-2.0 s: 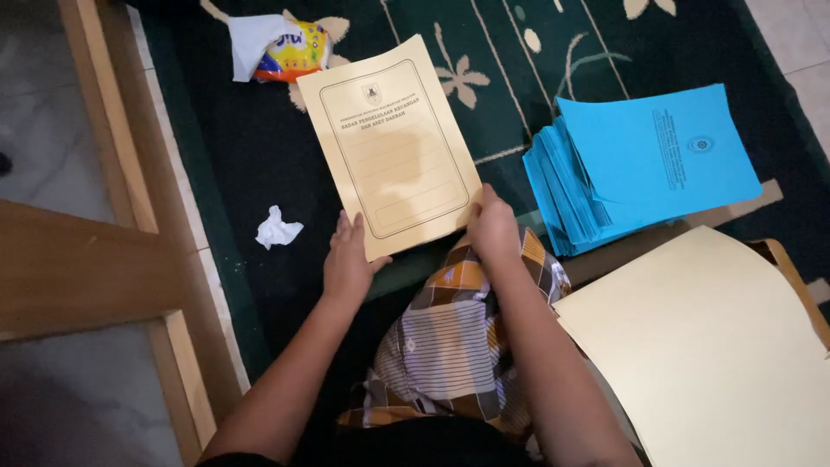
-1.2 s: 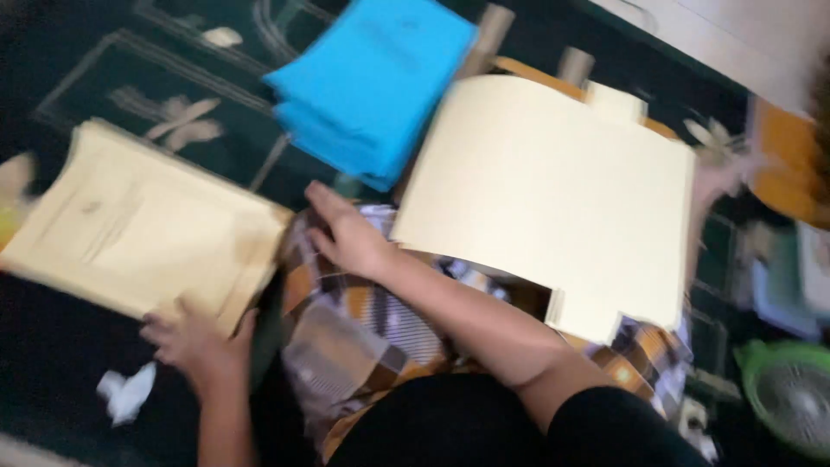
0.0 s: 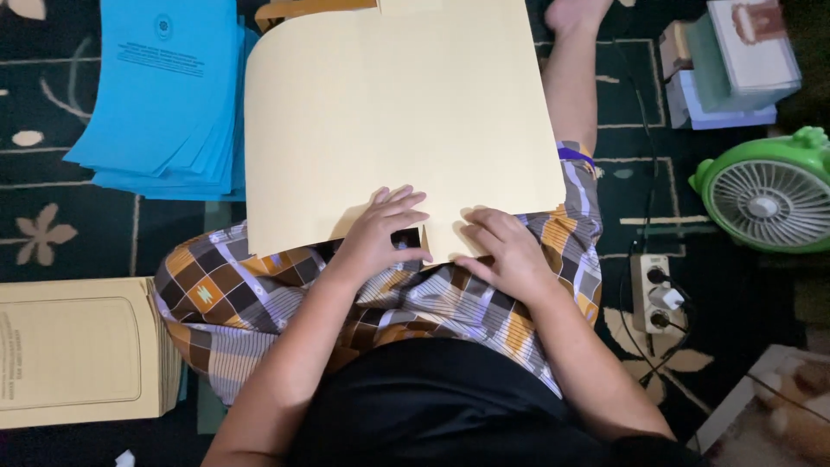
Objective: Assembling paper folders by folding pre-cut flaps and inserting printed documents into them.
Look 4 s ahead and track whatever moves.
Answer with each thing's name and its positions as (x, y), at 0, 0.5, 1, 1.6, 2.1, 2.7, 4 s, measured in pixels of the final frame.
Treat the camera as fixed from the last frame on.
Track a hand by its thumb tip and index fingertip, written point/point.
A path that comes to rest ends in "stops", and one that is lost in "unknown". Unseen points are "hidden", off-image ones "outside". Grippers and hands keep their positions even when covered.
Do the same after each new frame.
cream paper folder: (402, 119) (402, 118) (400, 122) (401, 119) (401, 121) (397, 124) (378, 116)
left hand: (437, 260)/(429, 218) (434, 241)/(426, 213) (423, 194)/(433, 162) (423, 186)/(412, 149) (417, 180)/(411, 147) (411, 181)/(404, 141) (426, 225)/(446, 206)
right hand: (454, 261)/(462, 231) (464, 243)/(465, 235) (451, 211)/(456, 176) (421, 198)/(437, 160) (436, 173)/(460, 135) (442, 167)/(466, 129) (492, 189)/(510, 149)

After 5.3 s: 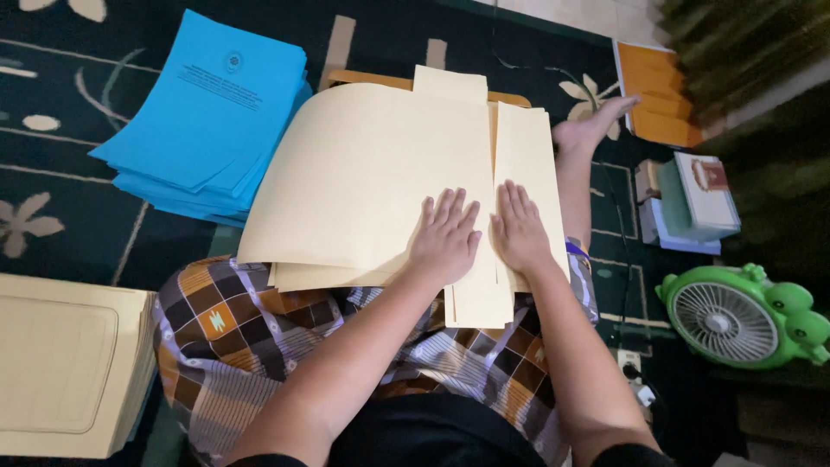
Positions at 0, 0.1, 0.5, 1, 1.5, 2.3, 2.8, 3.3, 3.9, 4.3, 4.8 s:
cream paper folder: (386, 182) (385, 181) (386, 180) (385, 183) (383, 179) (387, 182) (385, 182) (398, 186) (499, 210) (457, 241) (441, 233)
left hand: (480, 231)/(478, 206) (482, 229)/(478, 204) (473, 222)/(471, 197) (471, 223)/(470, 197) (473, 224)/(466, 192) (463, 226)/(465, 200) (461, 228)/(464, 202) (499, 282)/(509, 242) (545, 366)/(576, 368) (396, 319)/(406, 316) (315, 285)/(327, 283)
right hand: (493, 215)/(501, 189) (492, 196)/(500, 170) (493, 221)/(502, 194) (490, 158)/(499, 135) (488, 137)/(500, 114) (506, 230)/(502, 205) (499, 201)/(508, 198) (505, 193)/(505, 184) (605, 275)/(612, 260) (566, 286)/(575, 271) (527, 266)/(533, 235)

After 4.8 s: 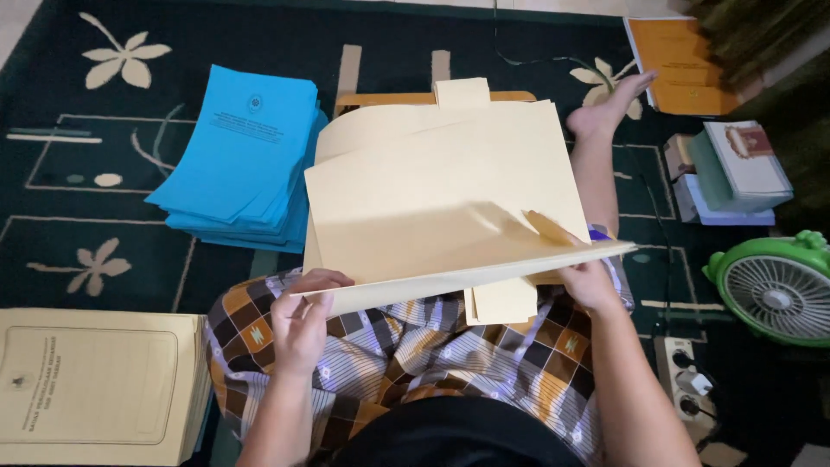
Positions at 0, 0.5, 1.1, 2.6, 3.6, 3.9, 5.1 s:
cream paper folder: (447, 233) (439, 196) (426, 207) (427, 211) (429, 214) (430, 215) (268, 199)
left hand: (328, 291)/(339, 289) (345, 178)/(331, 161) (423, 202)/(395, 166) (380, 178)/(375, 156) (382, 181)/(377, 158) (409, 220)/(403, 192) (210, 372)/(228, 362)
right hand: (544, 258)/(547, 227) (547, 196)/(555, 172) (488, 191)/(503, 165) (432, 171)/(439, 144) (489, 168)/(504, 143) (502, 211)/(523, 186) (422, 279)/(420, 281)

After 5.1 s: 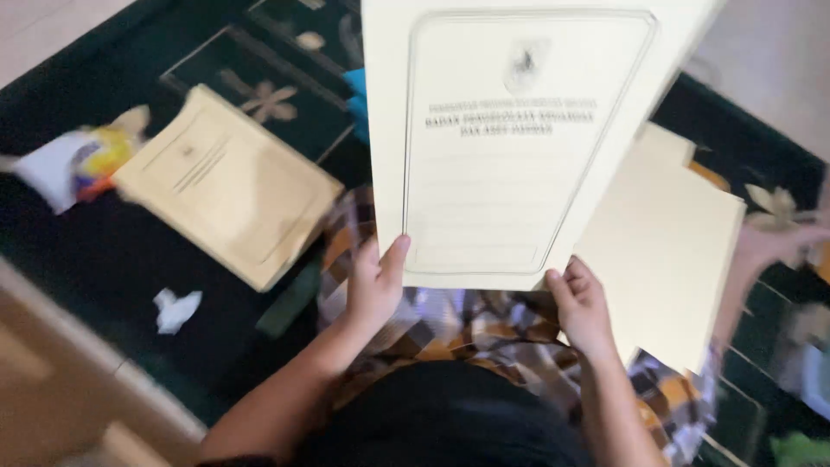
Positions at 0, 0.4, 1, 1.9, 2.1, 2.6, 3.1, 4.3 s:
cream paper folder: (508, 130) (225, 125) (230, 180) (232, 189) stops
cream paper folder: (655, 253) (655, 253) (655, 253) (655, 253) (655, 253) (630, 226) (651, 232) (650, 230)
left hand: (409, 234)/(415, 236) (192, 236)/(178, 226) (285, 275)/(221, 253) (287, 281)/(226, 251) (299, 246)/(267, 219) (581, 344)/(604, 307) (583, 350)/(598, 321) (597, 350)/(621, 324)
right hand: (555, 274)/(551, 275) (360, 154)/(352, 146) (331, 178)/(327, 172) (339, 185)/(339, 153) (434, 223)/(430, 194) (597, 355)/(624, 331) (607, 357)/(630, 334) (633, 355)/(635, 339)

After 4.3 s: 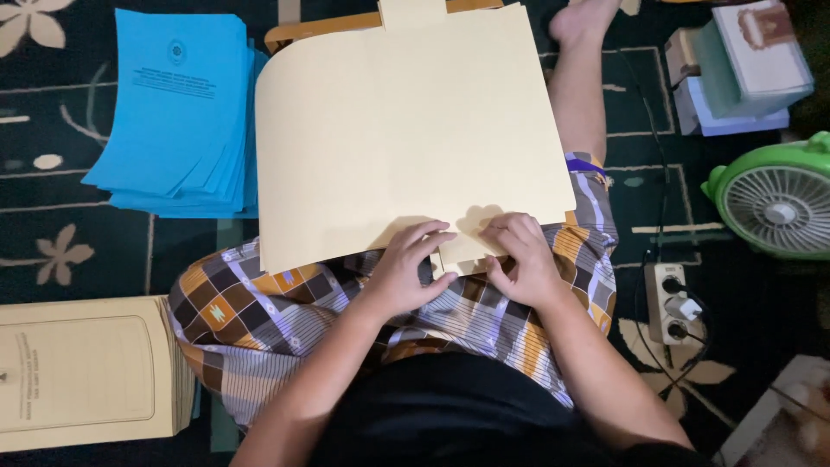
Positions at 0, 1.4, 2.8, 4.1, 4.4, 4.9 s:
cream paper folder: (411, 135) (412, 134) (408, 138) (390, 141) (364, 140) (368, 142)
left hand: (451, 278)/(456, 238) (439, 247)/(445, 242) (433, 204)/(440, 174) (432, 253)/(446, 245) (429, 245)/(452, 227) (453, 229)/(492, 206)
right hand: (486, 256)/(482, 238) (482, 257)/(481, 240) (455, 212)/(479, 170) (549, 179)/(541, 176) (478, 196)/(484, 167) (482, 182)/(478, 144)

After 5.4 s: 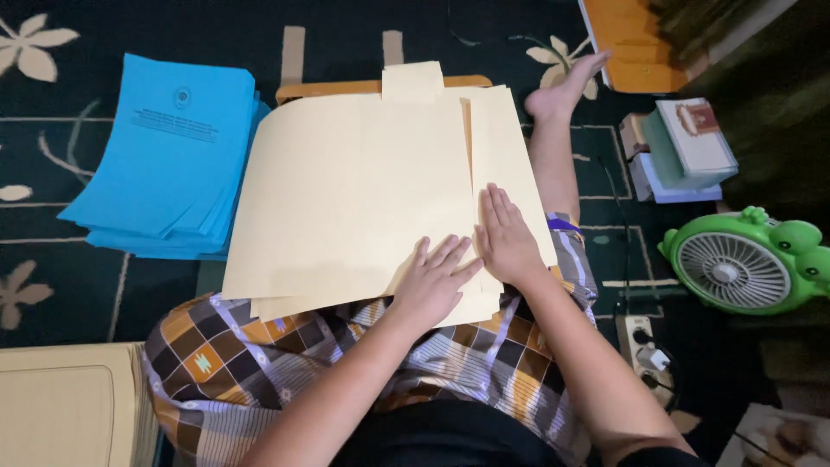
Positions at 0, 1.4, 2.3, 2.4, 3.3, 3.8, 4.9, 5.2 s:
cream paper folder: (363, 197) (480, 233) (414, 216) (414, 213) (400, 212) stops
left hand: (458, 294)/(484, 262) (486, 380)/(498, 378) (279, 270)/(295, 255) (270, 245)/(281, 217) (369, 191)/(347, 165) (346, 187)/(331, 162) (366, 248)/(342, 218) (344, 219)/(324, 190)
right hand: (478, 227)/(482, 194) (556, 263)/(556, 228) (519, 217)/(518, 211) (521, 208)/(520, 195) (418, 196)/(420, 167) (426, 153)/(445, 129) (377, 218)/(378, 188) (339, 183)/(342, 152)

